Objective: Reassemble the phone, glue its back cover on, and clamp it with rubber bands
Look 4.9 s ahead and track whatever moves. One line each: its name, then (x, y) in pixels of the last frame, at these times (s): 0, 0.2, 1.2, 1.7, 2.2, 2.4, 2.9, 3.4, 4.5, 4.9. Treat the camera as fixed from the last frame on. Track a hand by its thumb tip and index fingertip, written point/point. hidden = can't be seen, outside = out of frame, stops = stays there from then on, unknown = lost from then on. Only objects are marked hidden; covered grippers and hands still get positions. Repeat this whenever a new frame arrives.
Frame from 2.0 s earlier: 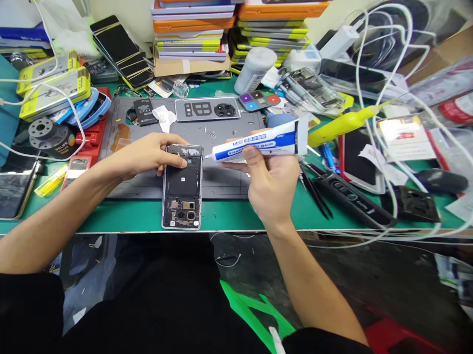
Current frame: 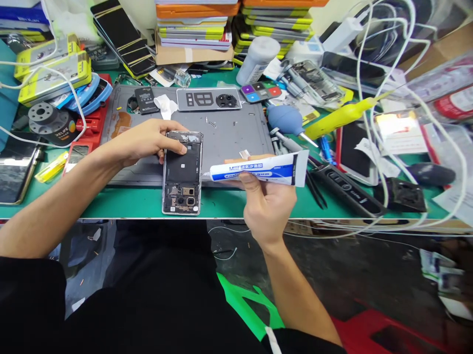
opened phone without back cover: (183, 173) (182, 173) (182, 169) (183, 168) (182, 168) (183, 168) (183, 168) (183, 167) (177, 147) (172, 151)
white and blue glue tube: (257, 170) (257, 171) (256, 175) (254, 177) (255, 181) (255, 185) (258, 196) (260, 204) (293, 141) (274, 132)
left hand: (187, 154)/(191, 142) (187, 154)/(191, 142) (184, 150)/(187, 138) (185, 150)/(188, 138) (186, 150)/(188, 137) (186, 150)/(188, 137) (185, 151)/(188, 137) (184, 152)/(187, 139) (167, 142)/(161, 134) (163, 149)/(160, 138)
right hand: (239, 175)/(240, 156) (239, 173)/(239, 154) (236, 178)/(235, 161) (237, 180)/(239, 161) (236, 184)/(235, 171) (237, 188)/(231, 182) (238, 199)/(237, 190) (240, 207)/(245, 195) (284, 139)/(282, 132) (264, 129)/(262, 127)

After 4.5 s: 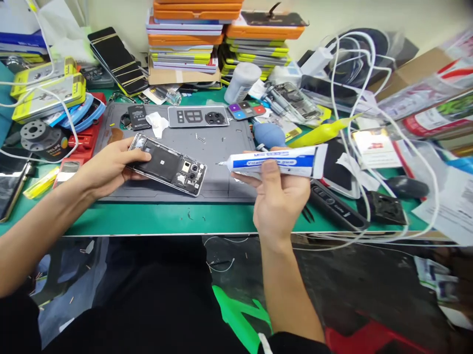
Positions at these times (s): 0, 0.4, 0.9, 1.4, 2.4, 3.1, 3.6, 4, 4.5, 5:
opened phone without back cover: (167, 165) (163, 168) (164, 168) (164, 168) (164, 170) (164, 170) (165, 171) (163, 169) (163, 169) (153, 160)
white and blue glue tube: (275, 162) (257, 153) (248, 151) (250, 153) (248, 166) (244, 173) (241, 179) (238, 180) (229, 179) (332, 165)
left hand: (157, 161)/(152, 152) (154, 166)/(151, 156) (156, 160)/(156, 153) (155, 163)/(155, 154) (155, 162)/(154, 155) (154, 163)/(153, 155) (152, 164)/(153, 153) (155, 165)/(154, 154) (154, 167)/(152, 156) (140, 159)/(139, 150)
right hand: (266, 161)/(265, 152) (248, 150)/(247, 147) (235, 152)/(233, 150) (237, 153)/(233, 153) (235, 170)/(234, 162) (231, 179)/(230, 169) (228, 185)/(230, 174) (225, 187)/(226, 178) (212, 186)/(215, 176) (351, 153)/(330, 149)

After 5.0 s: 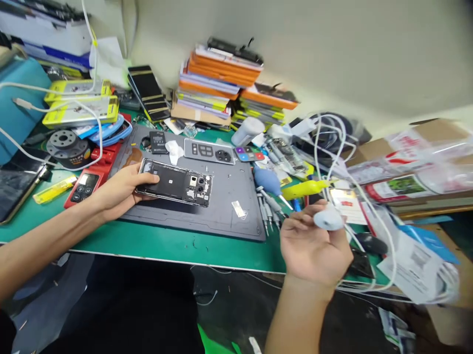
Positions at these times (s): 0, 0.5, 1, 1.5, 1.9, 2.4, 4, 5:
opened phone without back cover: (174, 184) (171, 189) (172, 192) (181, 196) (184, 204) stops
white and blue glue tube: (327, 219) (313, 206) (305, 225) (299, 231) (295, 228) (278, 233) (254, 223) (242, 220)
left hand: (166, 183)/(164, 173) (166, 185)/(160, 171) (162, 179)/(156, 178) (155, 211)/(161, 180) (183, 204)/(181, 189) (150, 232)/(137, 215) outside/(5, 205) (74, 186)/(73, 182)
right hand: (343, 213)/(325, 204) (327, 206)/(313, 203) (315, 229)/(302, 214) (305, 232)/(296, 217) (301, 229)/(291, 221) (283, 235)/(277, 223) (264, 227)/(265, 225) (260, 228)/(256, 215)

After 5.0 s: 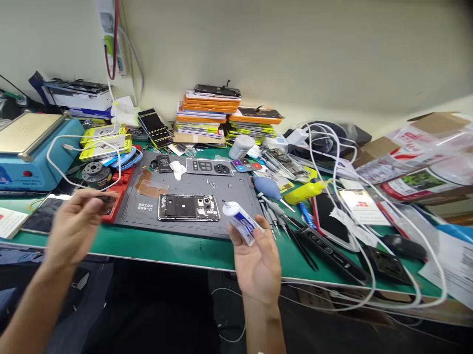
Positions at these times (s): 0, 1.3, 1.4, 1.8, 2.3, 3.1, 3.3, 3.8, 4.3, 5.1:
white and blue glue tube: (242, 222) (209, 232) (209, 232) (208, 232) (207, 232) (208, 232) (208, 233) (212, 228) (198, 224) (118, 237)
small black glue cap: (106, 200) (165, 211) (165, 211) (164, 211) (164, 214) (164, 215) (164, 214) (162, 208) (156, 224) (136, 229)
left hand: (108, 196)/(106, 195) (163, 209)/(156, 215) (163, 209)/(156, 215) (162, 211)/(155, 218) (161, 211)/(156, 218) (162, 211)/(156, 218) (162, 210)/(156, 218) (159, 204)/(158, 211) (161, 226)/(159, 227) (126, 237)/(136, 237)
right hand: (256, 227)/(255, 218) (217, 236)/(227, 226) (217, 236)/(227, 226) (216, 236)/(226, 226) (215, 236)/(226, 227) (215, 237)/(226, 227) (216, 236)/(225, 227) (222, 230)/(224, 224) (204, 237)/(207, 228) (170, 253)/(165, 238)

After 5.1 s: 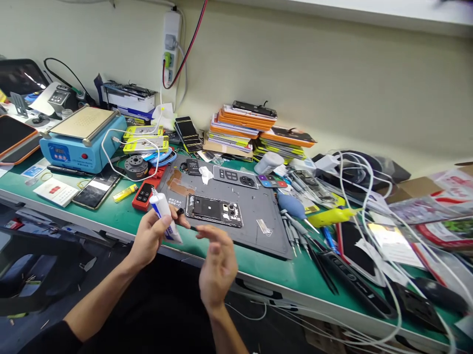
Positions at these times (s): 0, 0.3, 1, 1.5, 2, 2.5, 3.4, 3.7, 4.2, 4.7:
white and blue glue tube: (165, 215) (175, 225) (168, 228) (173, 232) (174, 232) (174, 231) stops
small black glue cap: (180, 211) (190, 221) (211, 224) (208, 228) (207, 227) (208, 227) (215, 225) (212, 226) (211, 228) (209, 229)
left hand: (175, 215)/(176, 219) (185, 219)/(185, 227) (179, 238)/(172, 235) (174, 240)/(175, 238) (175, 240)/(174, 238) (177, 240)/(172, 237) (171, 232)/(170, 229) (172, 231)/(170, 228) (174, 233)/(171, 228) (176, 233)/(171, 227)
right hand: (207, 238)/(201, 225) (193, 224)/(190, 216) (215, 226)/(214, 218) (212, 229)/(209, 226) (212, 230)/(209, 225) (212, 229)/(208, 224) (219, 227)/(218, 224) (217, 227)/(216, 226) (214, 231)/(214, 228) (212, 233)/(211, 227)

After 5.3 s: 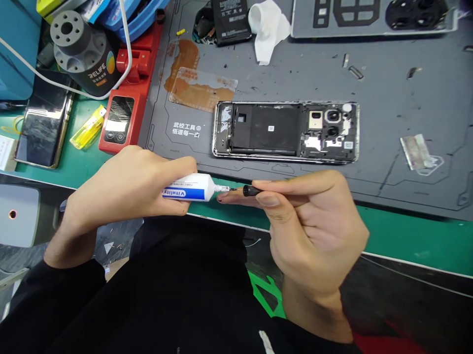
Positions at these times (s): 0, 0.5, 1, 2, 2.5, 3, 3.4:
white and blue glue tube: (182, 188) (182, 188) (183, 189) (187, 191) (184, 192) (233, 185) outside
small black glue cap: (251, 191) (250, 192) (249, 192) (225, 193) (230, 198) (337, 214) hidden
left hand: (185, 193)/(170, 190) (183, 194)/(170, 191) (184, 192)/(172, 191) (189, 197)/(178, 188) (178, 201)/(169, 197) (221, 194)/(210, 189) (458, 183)/outside
right hand: (256, 193)/(257, 187) (254, 197)/(257, 188) (250, 200)/(257, 189) (229, 199)/(231, 192) (230, 208)/(222, 192) unknown

